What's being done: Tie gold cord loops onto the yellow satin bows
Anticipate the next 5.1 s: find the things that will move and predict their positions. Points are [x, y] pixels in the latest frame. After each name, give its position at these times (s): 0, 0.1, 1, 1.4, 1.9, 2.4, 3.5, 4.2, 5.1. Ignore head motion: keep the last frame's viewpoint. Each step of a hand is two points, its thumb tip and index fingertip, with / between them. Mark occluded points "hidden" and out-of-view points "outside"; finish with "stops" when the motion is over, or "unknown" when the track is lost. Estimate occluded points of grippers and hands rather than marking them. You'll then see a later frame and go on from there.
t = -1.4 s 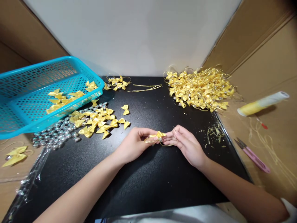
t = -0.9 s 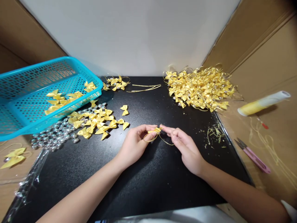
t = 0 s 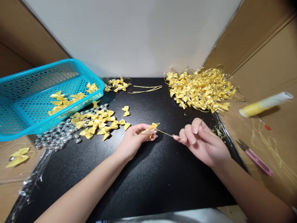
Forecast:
yellow satin bow with gold cord and silver bell: [155, 127] [156, 128] [166, 155] [159, 132] [163, 135] [165, 137] [164, 136] [162, 133] [162, 134]
left hand: [158, 131]/[155, 131] [160, 132]/[156, 132] [166, 160]/[165, 157] [160, 137]/[159, 136] [164, 140]/[163, 138] [168, 142]/[166, 140] [167, 142]/[167, 143] [162, 138]/[162, 140] [163, 138]/[162, 141]
right hand: [197, 128]/[198, 134] [195, 130]/[196, 137] [169, 129]/[171, 134] [171, 142]/[166, 141] [168, 141]/[168, 142] [168, 139]/[167, 142] [167, 139]/[167, 143] [173, 138]/[170, 139] [173, 137]/[169, 139]

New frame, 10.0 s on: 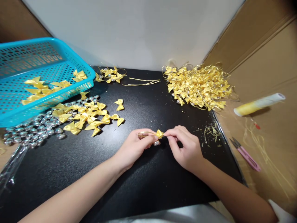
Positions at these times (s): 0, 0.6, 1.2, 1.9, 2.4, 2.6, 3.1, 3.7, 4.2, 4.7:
right hand: [171, 134]/[164, 139] [172, 134]/[166, 139] [171, 137]/[164, 140] [171, 136]/[164, 140] [171, 135]/[165, 140] [172, 135]/[165, 139] [170, 134]/[164, 139] [166, 135]/[163, 139] stops

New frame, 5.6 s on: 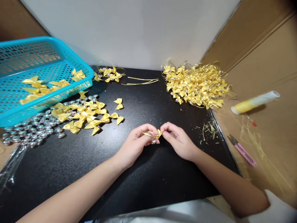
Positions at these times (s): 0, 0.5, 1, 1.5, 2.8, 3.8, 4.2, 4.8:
left hand: [158, 134]/[157, 136] [160, 142]/[157, 137] [160, 139]/[153, 139] [159, 138]/[156, 139] [157, 135]/[154, 138] [157, 135]/[155, 138] [156, 135]/[155, 139] [158, 134]/[156, 135]

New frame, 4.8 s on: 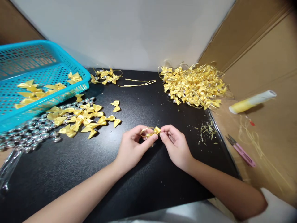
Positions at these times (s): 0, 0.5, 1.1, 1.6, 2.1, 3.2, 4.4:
left hand: [156, 136]/[153, 137] [154, 133]/[152, 131] [153, 133]/[149, 130] [153, 134]/[144, 132] [153, 138]/[148, 138] [152, 131]/[151, 131] [154, 131]/[154, 127]
right hand: [161, 133]/[159, 135] [160, 134]/[158, 136] [159, 134]/[160, 134] [159, 135]/[158, 135] [159, 135]/[156, 135] [186, 135]/[192, 130] [165, 136]/[163, 133]

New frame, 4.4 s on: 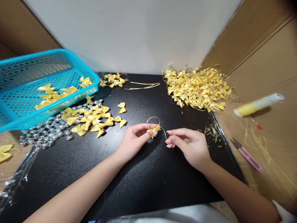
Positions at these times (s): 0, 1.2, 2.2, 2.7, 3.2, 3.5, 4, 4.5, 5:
yellow satin bow with gold cord and silver bell: [155, 130] [159, 134] [160, 135] [160, 134] [161, 135] stops
left hand: [157, 132]/[158, 128] [158, 134]/[158, 127] [159, 137]/[159, 133] [160, 136]/[155, 131] [160, 138]/[157, 137] [157, 137]/[158, 139] [157, 138]/[160, 139] [157, 139]/[159, 141] [156, 138]/[156, 143]
right hand: [168, 136]/[167, 134] [165, 138]/[164, 144] [164, 139]/[164, 145] [162, 138]/[163, 143] [162, 138]/[163, 144] [162, 138]/[164, 143] [160, 139]/[163, 143] stops

